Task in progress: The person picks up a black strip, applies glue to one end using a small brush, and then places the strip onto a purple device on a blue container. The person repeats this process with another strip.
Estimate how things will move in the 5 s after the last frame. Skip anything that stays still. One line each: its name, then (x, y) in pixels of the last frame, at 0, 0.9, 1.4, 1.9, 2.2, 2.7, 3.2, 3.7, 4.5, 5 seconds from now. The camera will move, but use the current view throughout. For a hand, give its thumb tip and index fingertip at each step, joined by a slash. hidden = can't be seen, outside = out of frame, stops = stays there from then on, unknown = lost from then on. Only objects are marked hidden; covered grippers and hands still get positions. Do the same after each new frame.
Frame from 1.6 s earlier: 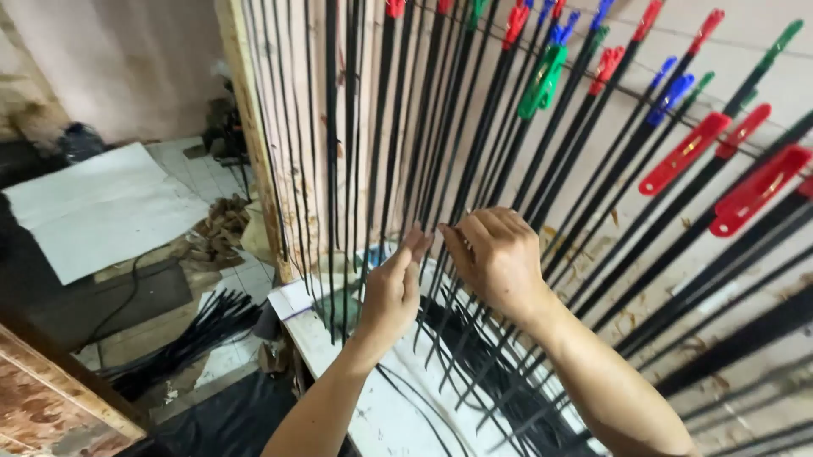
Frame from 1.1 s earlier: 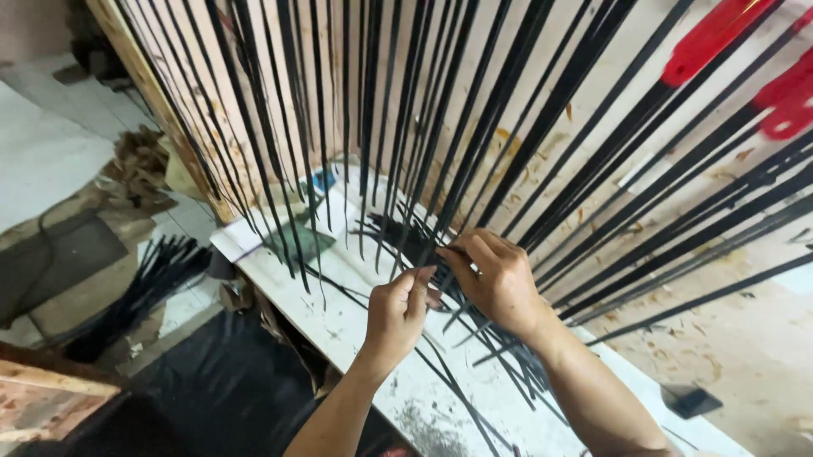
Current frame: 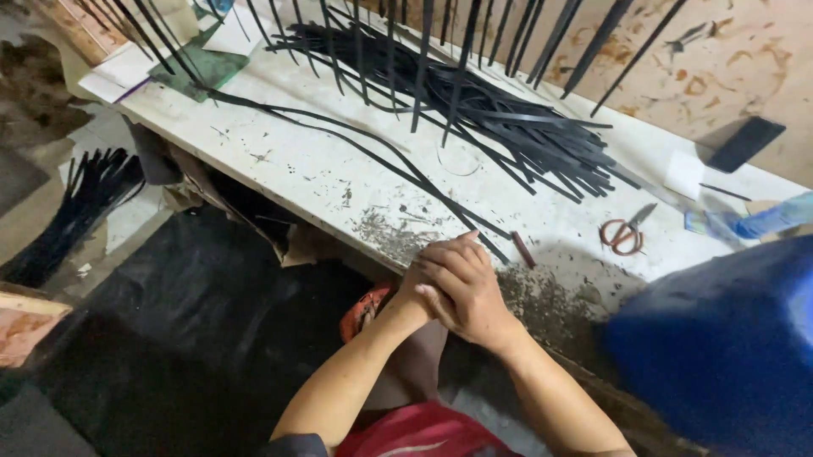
left hand: (462, 263)/(471, 249) (423, 250)/(447, 242) (381, 248)/(418, 242) (368, 243)/(418, 238) (389, 240)/(439, 238) (389, 241)/(423, 236) (421, 244)/(452, 238) (449, 242)/(474, 241) (473, 192)/(507, 189) (503, 189)/(524, 194)
right hand: (414, 283)/(416, 267) (399, 331)/(404, 276) (365, 353)/(366, 296) (368, 340)/(362, 298) (412, 303)/(407, 264) (412, 292)/(409, 262) (437, 305)/(434, 271) (462, 298)/(459, 268) (504, 235)/(500, 205) (510, 229)/(508, 235)

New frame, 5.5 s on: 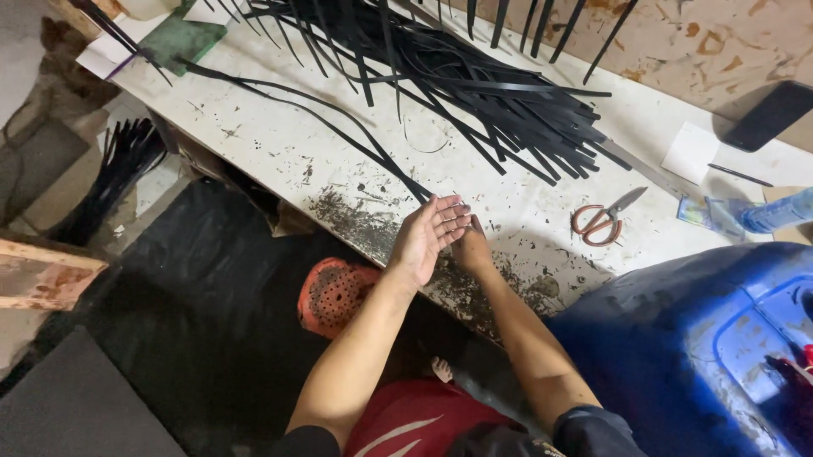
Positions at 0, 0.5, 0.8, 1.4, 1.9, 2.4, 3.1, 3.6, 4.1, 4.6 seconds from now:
long black strip: (346, 114) (346, 110) (351, 117) (378, 160) (391, 172) (390, 171) (397, 175) stops
long black strip: (330, 128) (332, 124) (335, 130) (334, 135) (335, 132) (349, 136) stops
left hand: (435, 196)/(459, 199) (432, 184)/(447, 185) (432, 162)/(444, 164) (477, 171)/(485, 158) (506, 200)/(517, 188) (502, 210)/(515, 196) (515, 218)/(529, 203) stops
right hand: (450, 237)/(453, 233) (444, 239)/(449, 228) (446, 236)/(452, 222) (481, 211)/(492, 209) (500, 218)/(513, 212) (495, 217)/(508, 214) (504, 223)/(516, 221) (504, 222)/(514, 219) (509, 220)/(519, 217) (511, 218)/(520, 218)

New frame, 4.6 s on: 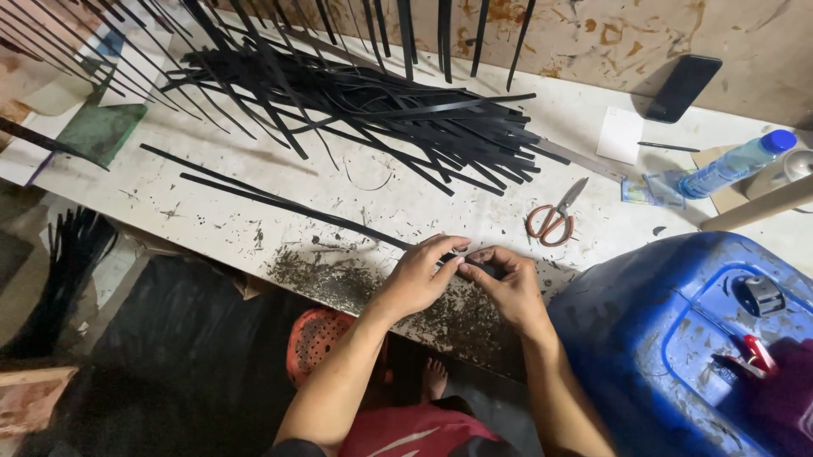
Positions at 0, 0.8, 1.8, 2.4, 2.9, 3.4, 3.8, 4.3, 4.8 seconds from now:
long black strip: (343, 223) (328, 227) (361, 240) (377, 265) (364, 278) (551, 238) (521, 267) (516, 263) (523, 272)
left hand: (460, 263)/(469, 247) (440, 268)/(449, 251) (476, 271)/(484, 265) (522, 289)/(534, 275) (548, 294)/(554, 288) (548, 251)/(552, 238) (510, 244)/(510, 223) (495, 236)/(493, 221) (482, 230)/(493, 213)
right hand: (451, 262)/(460, 260) (433, 269)/(443, 265) (524, 266)/(530, 259) (597, 294)/(586, 276) (608, 305)/(600, 293) (519, 300)/(531, 270) (525, 288)/(518, 296) (524, 277)/(517, 290) (533, 296)/(544, 299)

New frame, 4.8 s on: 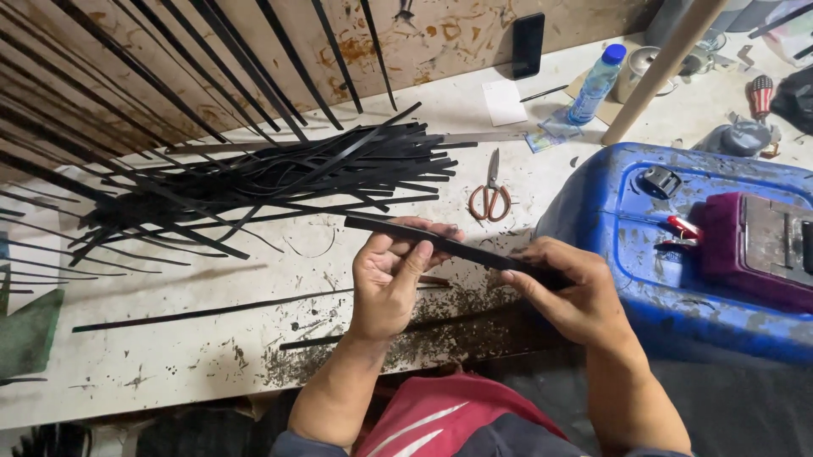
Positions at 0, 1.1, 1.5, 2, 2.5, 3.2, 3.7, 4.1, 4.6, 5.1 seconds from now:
long black strip: (483, 258) (500, 253) (527, 280) (538, 288) (541, 278) (565, 293) (558, 296) (570, 300) stops
left hand: (430, 242)/(432, 223) (477, 264)/(478, 254) (490, 272)/(495, 270) (529, 283)/(535, 277) (507, 255)/(509, 265) (544, 286)/(549, 286) (520, 280)/(529, 280) (530, 277)/(542, 279) (545, 289)/(556, 292) (532, 290)/(538, 289)
right hand: (502, 274)/(512, 271) (522, 279)/(530, 284) (545, 288)/(560, 287) (546, 298)/(559, 293) (582, 299)/(584, 287) (579, 303)/(588, 307) (579, 308)/(592, 315) (593, 316)/(603, 319) (592, 317)/(603, 322) (586, 315)/(603, 313)

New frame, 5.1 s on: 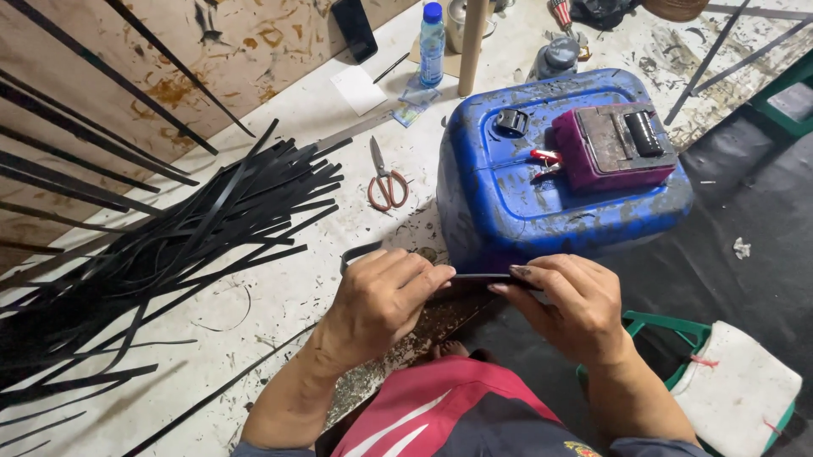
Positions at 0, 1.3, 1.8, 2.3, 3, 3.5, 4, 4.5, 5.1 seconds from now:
long black strip: (483, 277) (475, 254) (475, 263) (486, 265) (504, 259) (571, 181) (629, 129) (615, 127) (655, 107)
left hand: (446, 280)/(451, 276) (438, 253)/(437, 254) (433, 266)/(440, 256) (467, 269)/(474, 266) (444, 254)/(456, 250) (494, 204)/(511, 188) (597, 142)/(608, 131) (608, 134)/(607, 127) (624, 119)/(642, 109)
right hand: (501, 278)/(514, 270) (513, 249)/(501, 259) (514, 271)/(509, 263) (502, 268)/(506, 268) (546, 273)/(558, 266) (617, 199)/(635, 198) (660, 125)/(663, 123) (632, 126)/(638, 121) (675, 101)/(679, 100)

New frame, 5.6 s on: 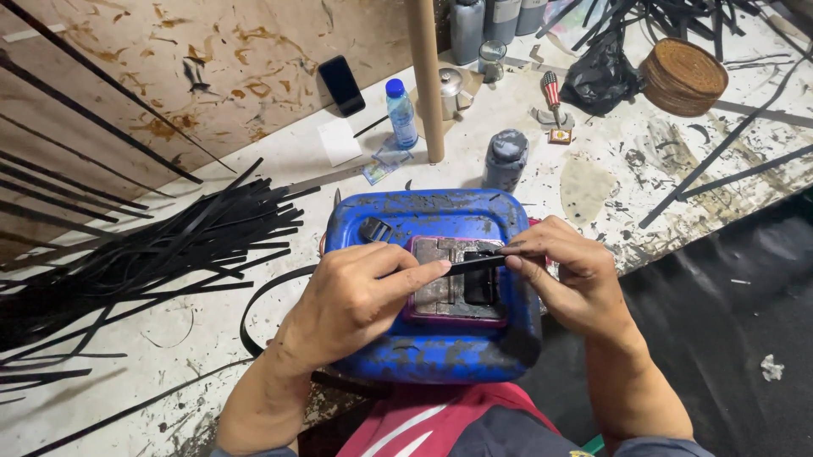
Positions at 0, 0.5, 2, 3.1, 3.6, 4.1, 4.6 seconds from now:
long black strip: (473, 264) (466, 267) (441, 276) (456, 275) (480, 276) stops
left hand: (418, 276)/(447, 268) (427, 282)/(440, 265) (414, 280)/(425, 273) (426, 277)/(431, 283) (454, 277)/(456, 285) stops
right hand: (508, 254)/(501, 255) (503, 253)/(495, 248) (473, 273)/(478, 273) (485, 274)/(489, 277) (506, 280)/(507, 282) (515, 276)/(516, 282) (518, 275)/(518, 282)

